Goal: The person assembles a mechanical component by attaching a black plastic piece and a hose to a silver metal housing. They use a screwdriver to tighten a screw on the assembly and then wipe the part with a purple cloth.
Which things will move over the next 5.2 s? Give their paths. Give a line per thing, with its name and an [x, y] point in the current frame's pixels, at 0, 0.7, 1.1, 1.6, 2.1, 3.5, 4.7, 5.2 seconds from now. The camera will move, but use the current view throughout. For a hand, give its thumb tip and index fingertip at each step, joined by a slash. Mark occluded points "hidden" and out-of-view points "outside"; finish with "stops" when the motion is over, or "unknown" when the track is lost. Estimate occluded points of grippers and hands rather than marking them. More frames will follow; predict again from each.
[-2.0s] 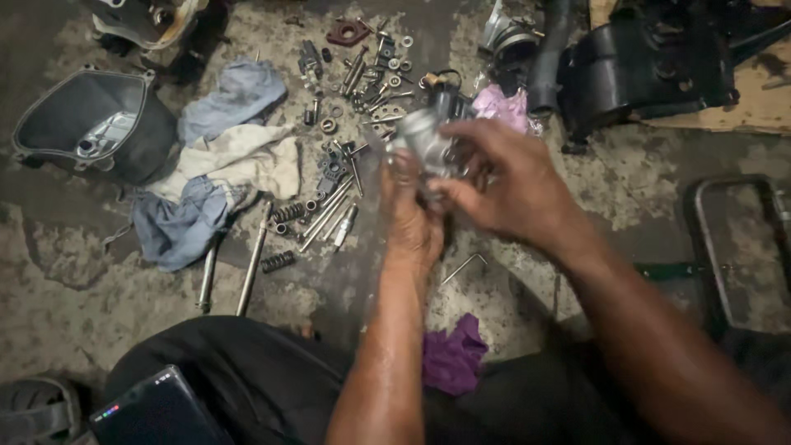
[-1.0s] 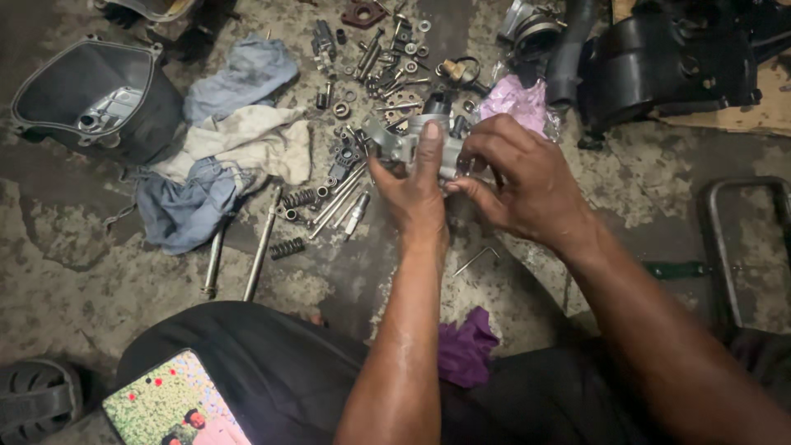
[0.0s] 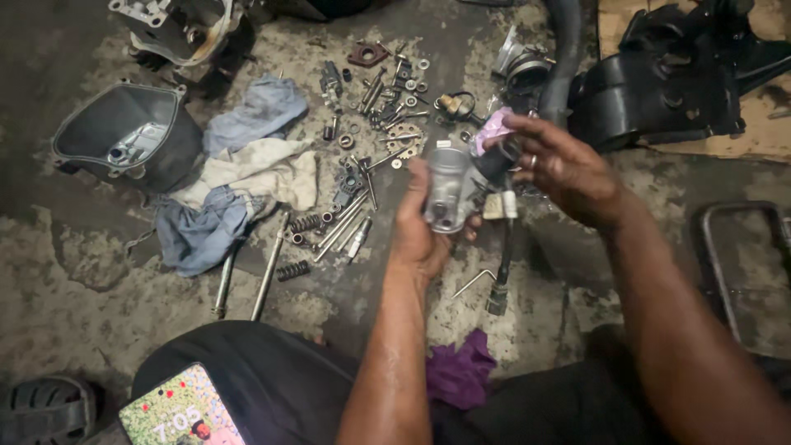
silver throttle body with hose: [455, 185] [445, 187] [466, 193] [490, 200] [471, 191] [449, 188] [374, 166] [263, 193]
left hand: [409, 162]/[466, 169] [420, 182]/[455, 172] [416, 166]/[446, 166] [450, 162]/[469, 142] [431, 159]/[451, 180] [405, 176]/[441, 178] [329, 168]/[357, 143] [227, 217]/[237, 198]
right hand: [554, 164]/[514, 122] [505, 176]/[485, 143] [509, 168]/[487, 153] [529, 171]/[494, 162] [546, 125]/[530, 137] [519, 159]/[505, 145] [571, 125]/[567, 131] [432, 101]/[431, 92]

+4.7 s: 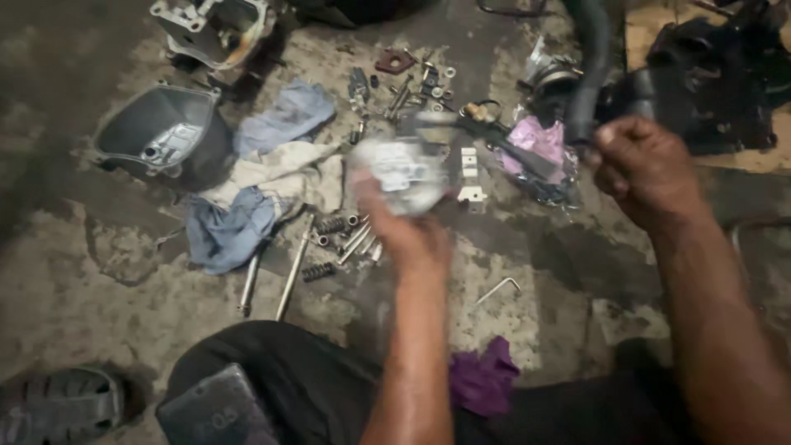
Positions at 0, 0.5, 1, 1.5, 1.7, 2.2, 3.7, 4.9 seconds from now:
silver throttle body with hose: [402, 176] [292, 200] [273, 201] [196, 139] [164, 161] [337, 133] [564, 145] [517, 143]
black plastic sensor: [372, 190] [372, 190] [372, 190] [372, 190] [372, 190] hidden hidden [610, 125]
pink cloth on clear plastic bag: [534, 148] [534, 148] [531, 148] [529, 148] [542, 160] [550, 164] stops
left hand: [359, 178]/[385, 152] [259, 223]/[266, 204] [248, 235]/[253, 226] [163, 195]/[181, 147] [114, 213]/[143, 156] [302, 146]/[325, 124] [521, 161]/[522, 139] [526, 158]/[492, 111]
right hand: [599, 137]/[595, 143] [456, 110]/[455, 101] [494, 97]/[495, 72] [538, 176]/[529, 155] [557, 185]/[552, 159] [374, 173]/[361, 150] [611, 130]/[599, 134] [626, 137]/[610, 93]

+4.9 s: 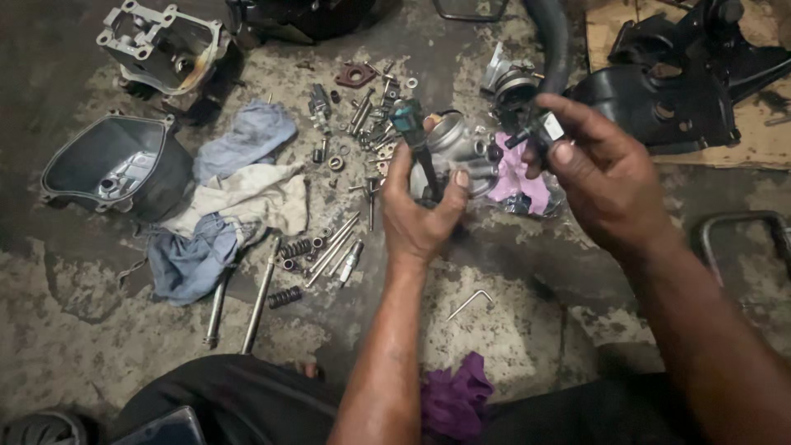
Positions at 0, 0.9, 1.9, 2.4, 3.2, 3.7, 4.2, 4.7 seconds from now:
silver throttle body with hose: [455, 158] [467, 183] [449, 171] [444, 173] [223, 189] [210, 191] [239, 175] [415, 184]
black plastic sensor: [544, 136] [513, 166] [506, 163] [511, 165] [195, 144] [186, 155] [230, 144] [463, 209]
small silver screw: hidden hidden hidden hidden hidden hidden [321, 117] [482, 160]
left hand: [461, 174]/[430, 125] [472, 169]/[451, 149] [465, 186]/[429, 147] [458, 186]/[428, 144] [155, 214]/[165, 188] [118, 208]/[150, 180] [162, 189]/[190, 172] [383, 169]/[385, 120]
right hand: [555, 150]/[540, 104] [507, 190]/[502, 134] [503, 189]/[501, 129] [496, 189]/[508, 116] [413, 212]/[418, 202] [377, 146]/[376, 142] [332, 118]/[335, 111] [508, 173]/[508, 159]

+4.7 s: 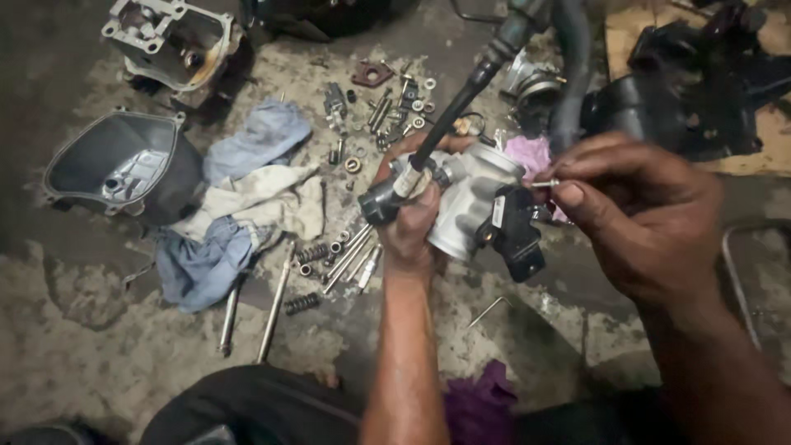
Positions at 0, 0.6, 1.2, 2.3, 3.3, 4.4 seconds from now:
silver throttle body with hose: [463, 204] [465, 197] [473, 199] [479, 207] [275, 208] [253, 210]
black plastic sensor: [514, 230] [517, 219] [532, 208] [536, 223] [260, 171] [228, 176]
small silver screw: [544, 184] [542, 203] [540, 194] [544, 214] [249, 152] [217, 157]
left hand: [432, 190]/[430, 138] [434, 182]/[430, 136] [471, 202]/[444, 142] [488, 199]/[465, 155] [202, 231]/[219, 207] [184, 226]/[198, 197]
right hand: [572, 198]/[574, 184] [554, 217]/[553, 208] [546, 194]/[540, 198] [551, 220]/[554, 233] [435, 130]/[412, 102] [450, 127]/[449, 114]

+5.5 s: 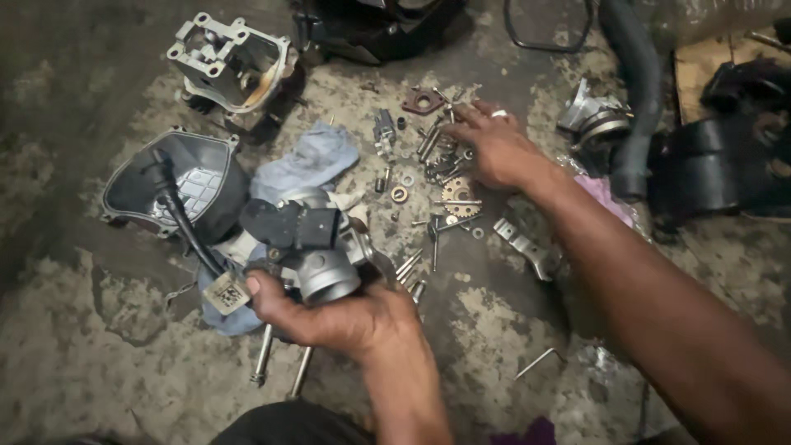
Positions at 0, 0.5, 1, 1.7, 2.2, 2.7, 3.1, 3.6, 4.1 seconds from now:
silver throttle body with hose: [319, 257] [328, 248] [326, 250] [295, 265] [303, 258] [221, 294] [298, 253] [456, 211] [559, 242]
black plastic sensor: [292, 225] [305, 222] [303, 225] [263, 243] [270, 244] [150, 300] [261, 228] [501, 176] [626, 227]
grey metal chain tensioner: [384, 131] [384, 126] [474, 84] [482, 98] stops
small silver screw: [282, 204] [297, 202] [303, 206] [252, 218] hidden hidden hidden hidden hidden
small silver screw: hidden hidden hidden hidden hidden hidden [471, 229] [532, 235] [646, 247]
left hand: [254, 282]/[264, 229] [256, 279]/[272, 238] [250, 277]/[272, 233] [226, 295]/[236, 228] [237, 288]/[236, 221] [178, 334]/[148, 267] [239, 280]/[246, 232] [418, 196]/[422, 184] [569, 235]/[524, 202]
right hand: [476, 171]/[447, 129] [375, 142]/[389, 119] [465, 83]/[478, 69] [493, 213]/[469, 200] [524, 199]/[513, 188] [496, 227]/[497, 216] [465, 237]/[473, 227] [589, 255]/[590, 247] [658, 256]/[663, 241]

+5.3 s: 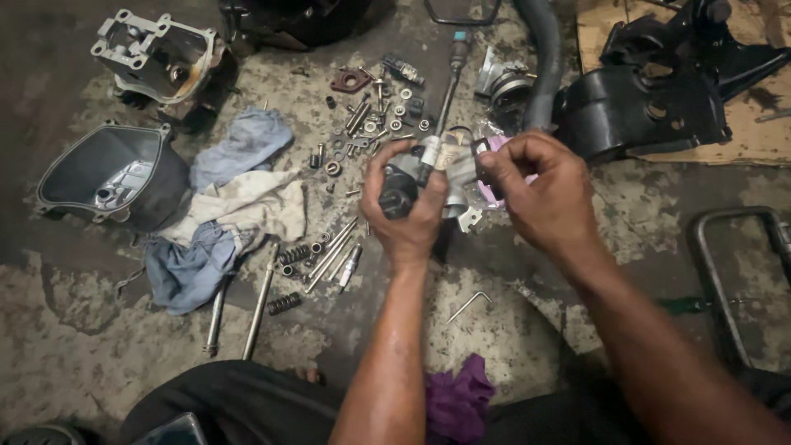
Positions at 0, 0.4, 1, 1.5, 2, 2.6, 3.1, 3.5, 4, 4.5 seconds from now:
silver throttle body with hose: [439, 176] [428, 182] [382, 173] [403, 186] [441, 198] [400, 172] [339, 184] [340, 182] [348, 182] [370, 181]
black plastic sensor: [483, 161] [476, 165] [404, 153] [362, 190] [412, 203] [379, 167] [297, 186] [297, 186] [304, 183] [329, 180]
green screwdriver handle: [680, 305] [655, 269] [616, 210] [580, 156] [519, 119] [444, 196] [400, 181] [404, 177] [410, 177] [425, 180]
steel screwdriver shaft: hidden hidden hidden [506, 182] hidden hidden [518, 166] [507, 171] [513, 169] [503, 184]
small silver screw: hidden hidden [405, 135] [415, 162] [424, 188] hidden hidden hidden hidden hidden
small silver screw: [487, 166] [478, 180] [379, 161] [384, 181] [390, 200] [358, 172] hidden hidden hidden hidden
left hand: [437, 171]/[405, 146] [426, 172]/[401, 149] [330, 163]/[354, 137] [343, 185]/[407, 137] [370, 177]/[437, 135] [338, 179]/[372, 146] [287, 206]/[330, 157] [300, 185]/[335, 145] [295, 199]/[344, 151] [315, 199]/[364, 151]
right hand: [485, 160]/[493, 166] [481, 180]/[494, 176] [627, 264]/[636, 247] [592, 135]/[569, 142] [527, 168]/[512, 148] [466, 208]/[469, 203] [554, 158]/[531, 163] [547, 163]/[521, 164] [552, 159]/[526, 163] [514, 182]/[483, 184]

